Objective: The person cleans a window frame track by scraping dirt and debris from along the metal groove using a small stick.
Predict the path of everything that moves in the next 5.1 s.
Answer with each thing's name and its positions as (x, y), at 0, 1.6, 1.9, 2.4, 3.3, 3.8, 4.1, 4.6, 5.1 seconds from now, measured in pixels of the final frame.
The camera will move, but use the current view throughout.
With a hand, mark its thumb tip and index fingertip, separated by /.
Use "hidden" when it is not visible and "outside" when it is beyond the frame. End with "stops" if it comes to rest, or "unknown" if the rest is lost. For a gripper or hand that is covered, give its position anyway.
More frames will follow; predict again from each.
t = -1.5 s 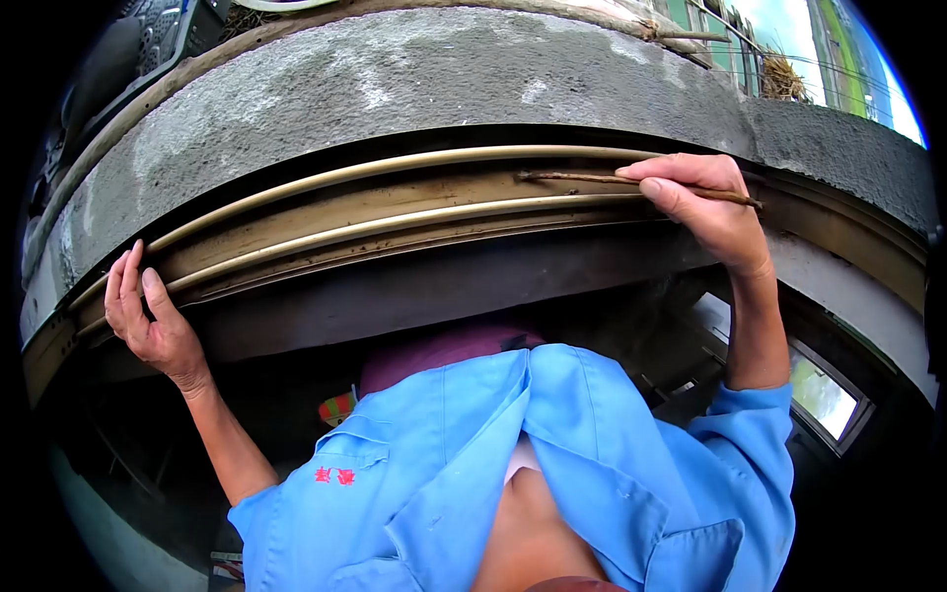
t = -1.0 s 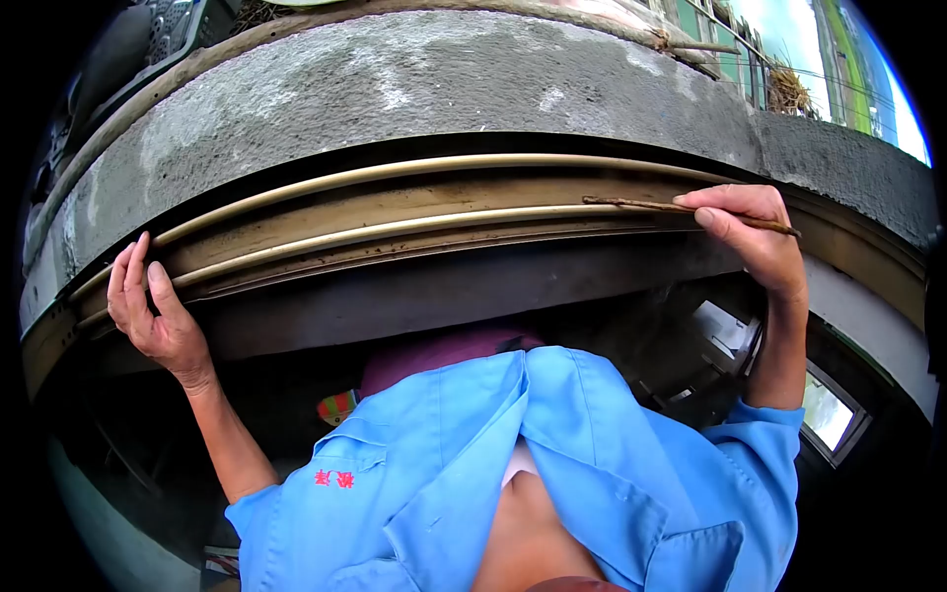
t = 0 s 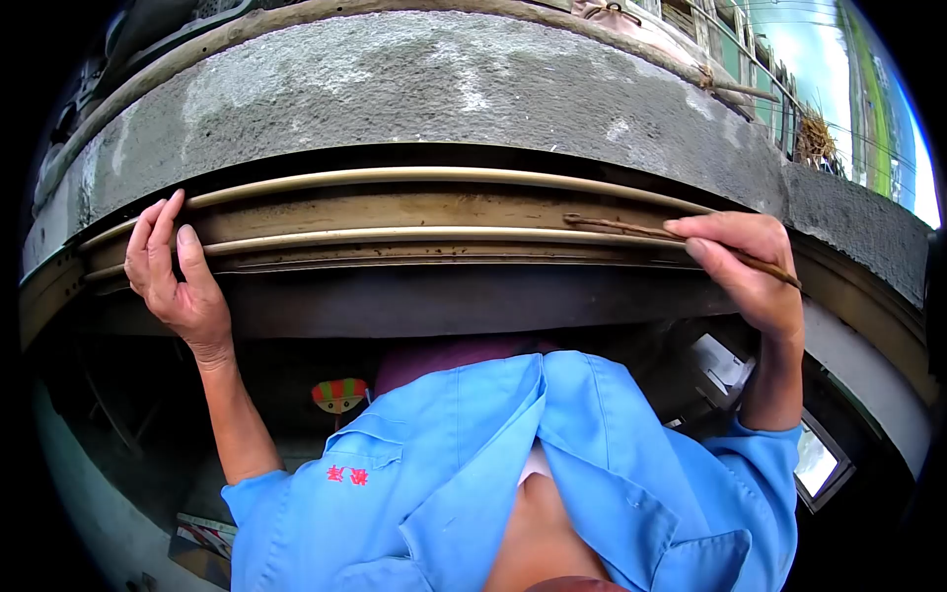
thin brown wooden stick: (685, 238) (656, 242) (666, 239) (656, 239) (471, 240) (422, 241) (387, 228) (495, 162) (805, 275)
right hand: (676, 243)/(661, 221) (653, 248)/(636, 226) (662, 246)/(646, 227) (651, 243)/(635, 219) (482, 240)/(442, 223) (450, 247)/(418, 226) (404, 237)/(380, 217) (499, 176)/(485, 158) (805, 276)/(804, 264)

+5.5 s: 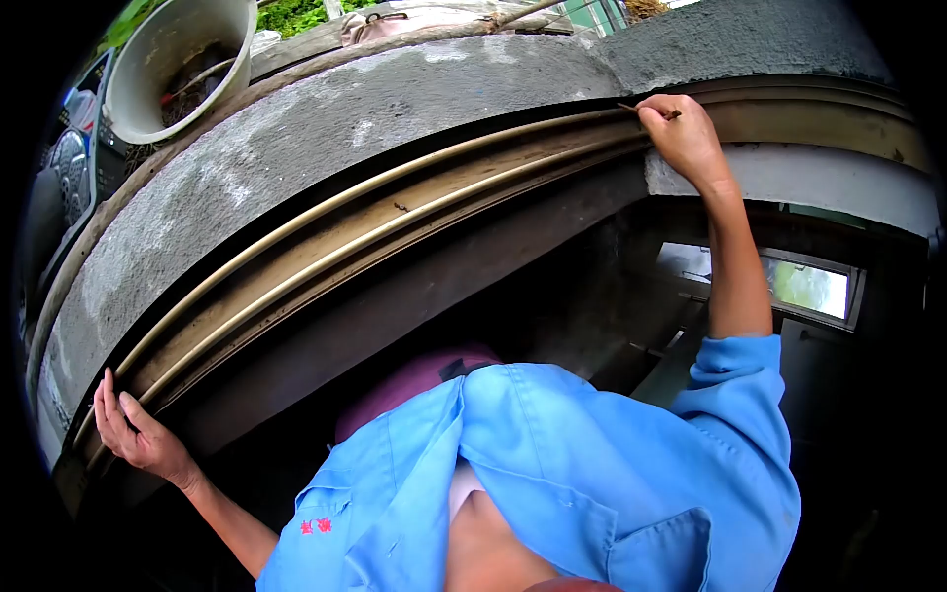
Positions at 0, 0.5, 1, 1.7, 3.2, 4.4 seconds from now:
thin brown wooden stick: (648, 112) (624, 87) hidden hidden (602, 98) hidden
right hand: (643, 108)/(640, 107) (620, 95)/(627, 100) (530, 146)/(534, 153) (434, 83)/(437, 96) (604, 112)/(622, 118) (589, 139)/(601, 143)

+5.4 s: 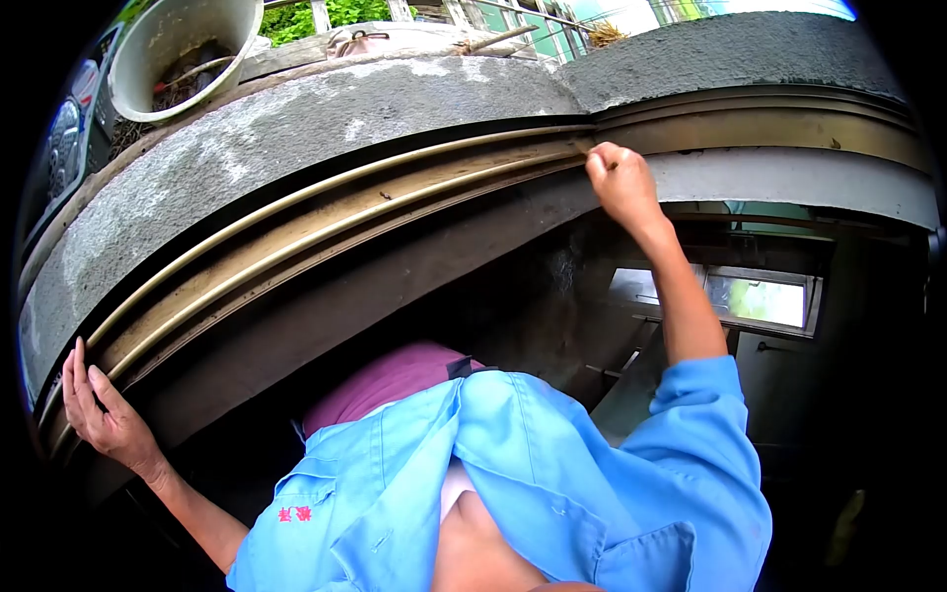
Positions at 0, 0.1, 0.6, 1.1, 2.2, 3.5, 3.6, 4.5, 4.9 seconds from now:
thin brown wooden stick: (598, 157) (606, 153) (568, 169) (555, 146) (588, 162) (582, 150) (607, 148) (516, 162) (603, 166)
right hand: (590, 156)/(590, 160) (599, 151)/(599, 156) (573, 163)/(574, 165) (544, 161)/(559, 165) (586, 158)/(584, 166) (583, 150)/(570, 149) (602, 146)/(590, 146) (521, 170)/(513, 161) (602, 164)/(597, 165)

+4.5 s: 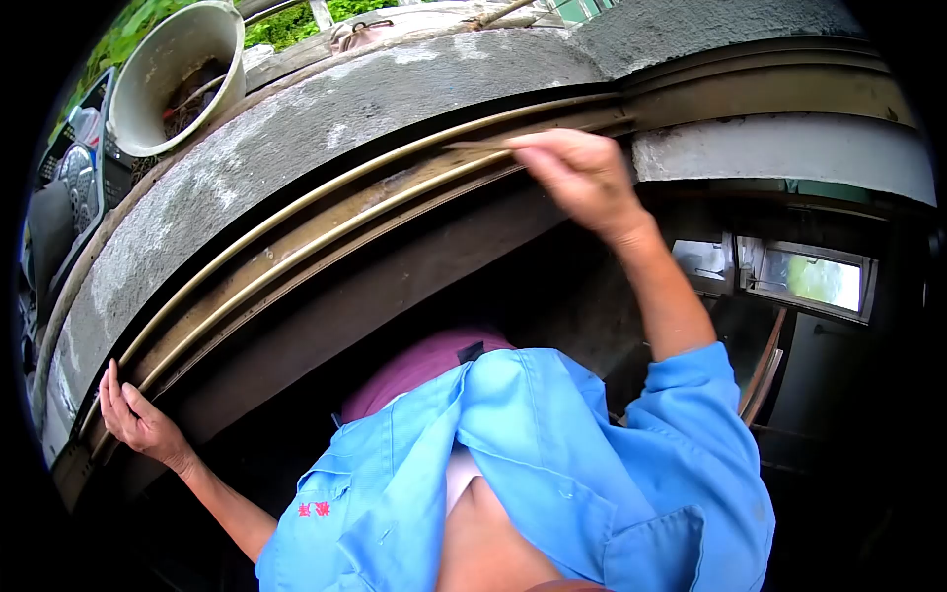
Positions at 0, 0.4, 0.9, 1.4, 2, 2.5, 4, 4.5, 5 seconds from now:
thin brown wooden stick: (518, 145) (626, 140) (586, 127) (578, 124) (541, 140) (596, 126) (524, 139) (477, 111) (642, 93)
right hand: (524, 154)/(514, 144) (623, 137)/(619, 139) (593, 119)/(586, 126) (572, 121)/(568, 127) (550, 134)/(546, 140) (586, 124)/(581, 129) (514, 139)/(506, 142) (473, 114)/(478, 113) (641, 92)/(645, 94)

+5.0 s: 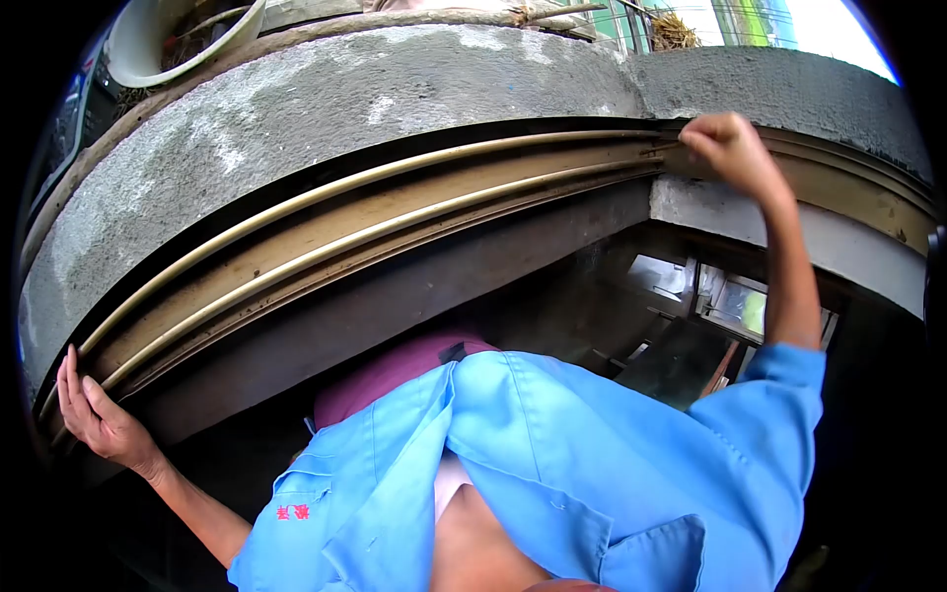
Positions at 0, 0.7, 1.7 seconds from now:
thin brown wooden stick: (684, 142) (685, 202) (681, 194)
right hand: (684, 142)/(686, 143) (682, 198)/(671, 197) (688, 184)/(679, 184)

